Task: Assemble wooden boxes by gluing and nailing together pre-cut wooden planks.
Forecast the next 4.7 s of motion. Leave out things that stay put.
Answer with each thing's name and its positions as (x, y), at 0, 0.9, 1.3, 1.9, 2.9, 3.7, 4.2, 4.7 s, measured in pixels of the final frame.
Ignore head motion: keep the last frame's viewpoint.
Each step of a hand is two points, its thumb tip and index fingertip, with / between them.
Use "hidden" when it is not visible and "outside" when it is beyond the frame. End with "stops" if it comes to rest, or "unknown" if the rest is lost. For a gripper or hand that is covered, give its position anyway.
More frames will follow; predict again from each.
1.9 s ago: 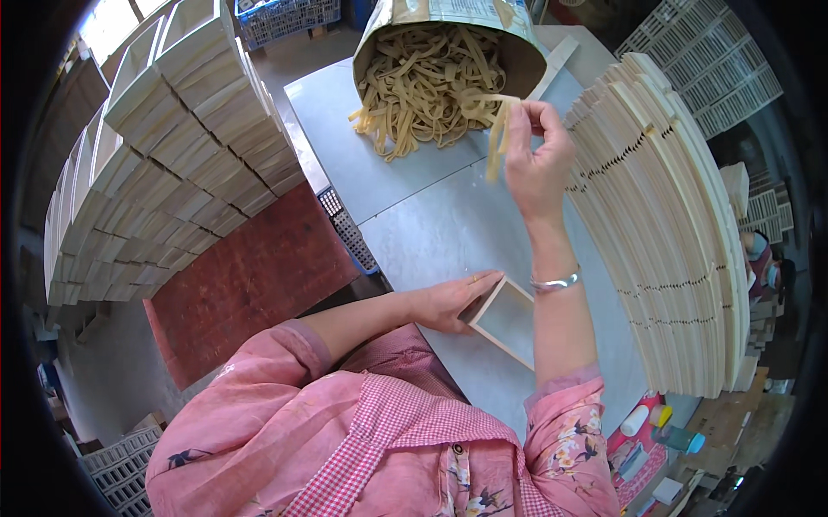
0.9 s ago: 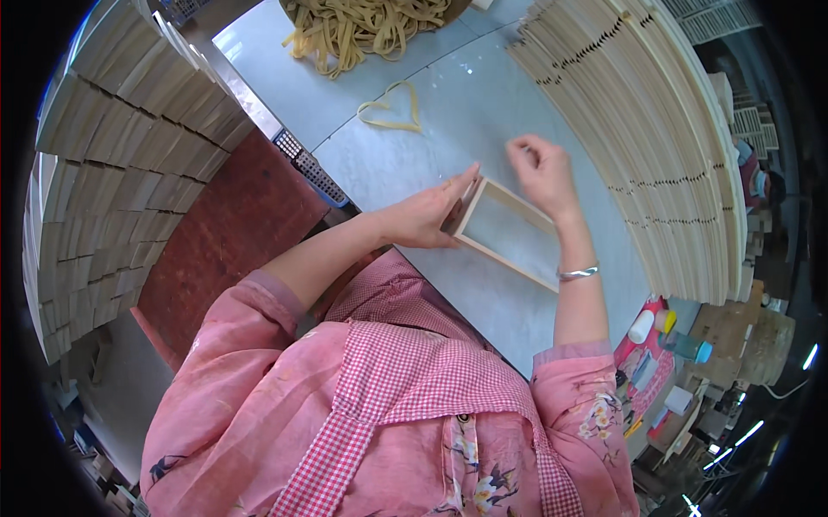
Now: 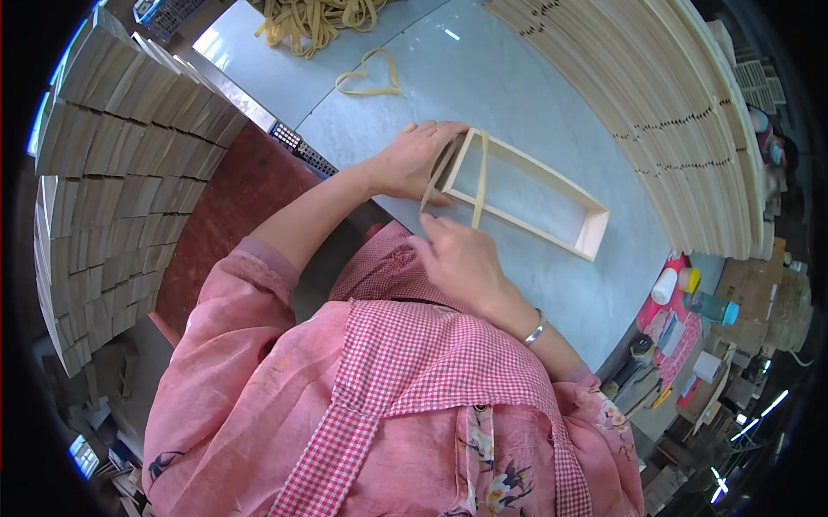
rectangular wooden box frame: (525, 194) (519, 198) (516, 193) (518, 194) (533, 219) (553, 217) stops
white glue bottle with red nozzle: (664, 286) (664, 286) (664, 286) (664, 286) (669, 282) (599, 271) (560, 250) (564, 237)
left hand: (444, 197)/(467, 128) (430, 186)/(453, 128) (425, 175)/(436, 158) (429, 173)/(432, 161) (451, 198)/(453, 182) (511, 281)/(537, 253) (512, 286)/(530, 266) (513, 283)/(528, 268)
right hand: (426, 242)/(437, 235) (597, 248)/(599, 234) (588, 249)/(574, 249) (589, 248)/(573, 250) (659, 279)/(670, 285) (609, 285)/(625, 268) (553, 263)/(587, 232) (552, 247)/(588, 220)

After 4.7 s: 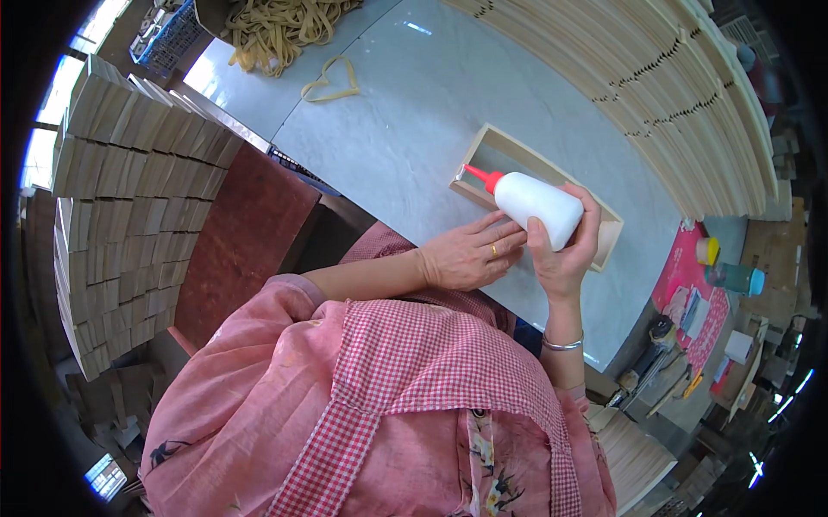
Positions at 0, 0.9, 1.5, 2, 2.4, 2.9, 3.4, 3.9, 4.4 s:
white glue bottle with red nozzle: (534, 206) (569, 182) (625, 243) (651, 275) (649, 290) (623, 316) (520, 239) (566, 274) (606, 313)
right hand: (529, 221)/(566, 186) (557, 194)/(594, 172) (610, 248)/(645, 238) (636, 276)/(667, 274) (636, 292)/(666, 289) (606, 319)/(639, 309) (512, 251)/(556, 227) (555, 280)/(595, 263) (595, 318)/(629, 310)

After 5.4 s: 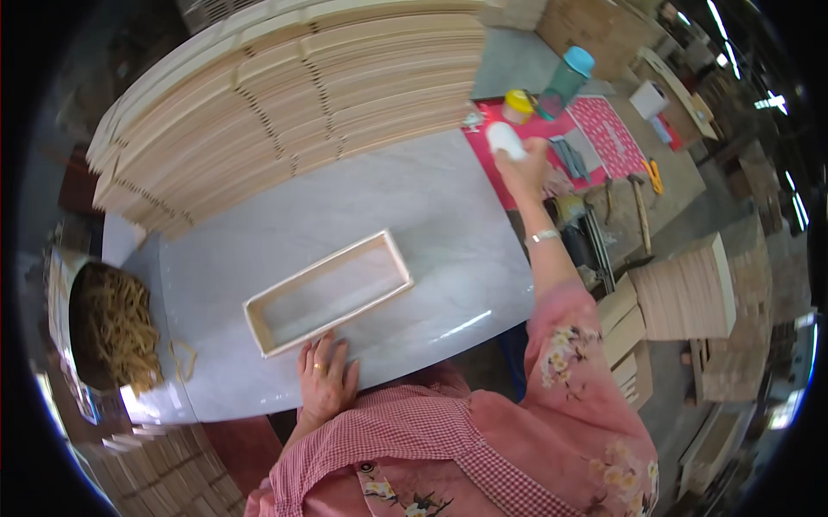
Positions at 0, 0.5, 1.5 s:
right hand: (503, 151)/(525, 147) (624, 209)/(620, 219) (595, 333)/(631, 318)

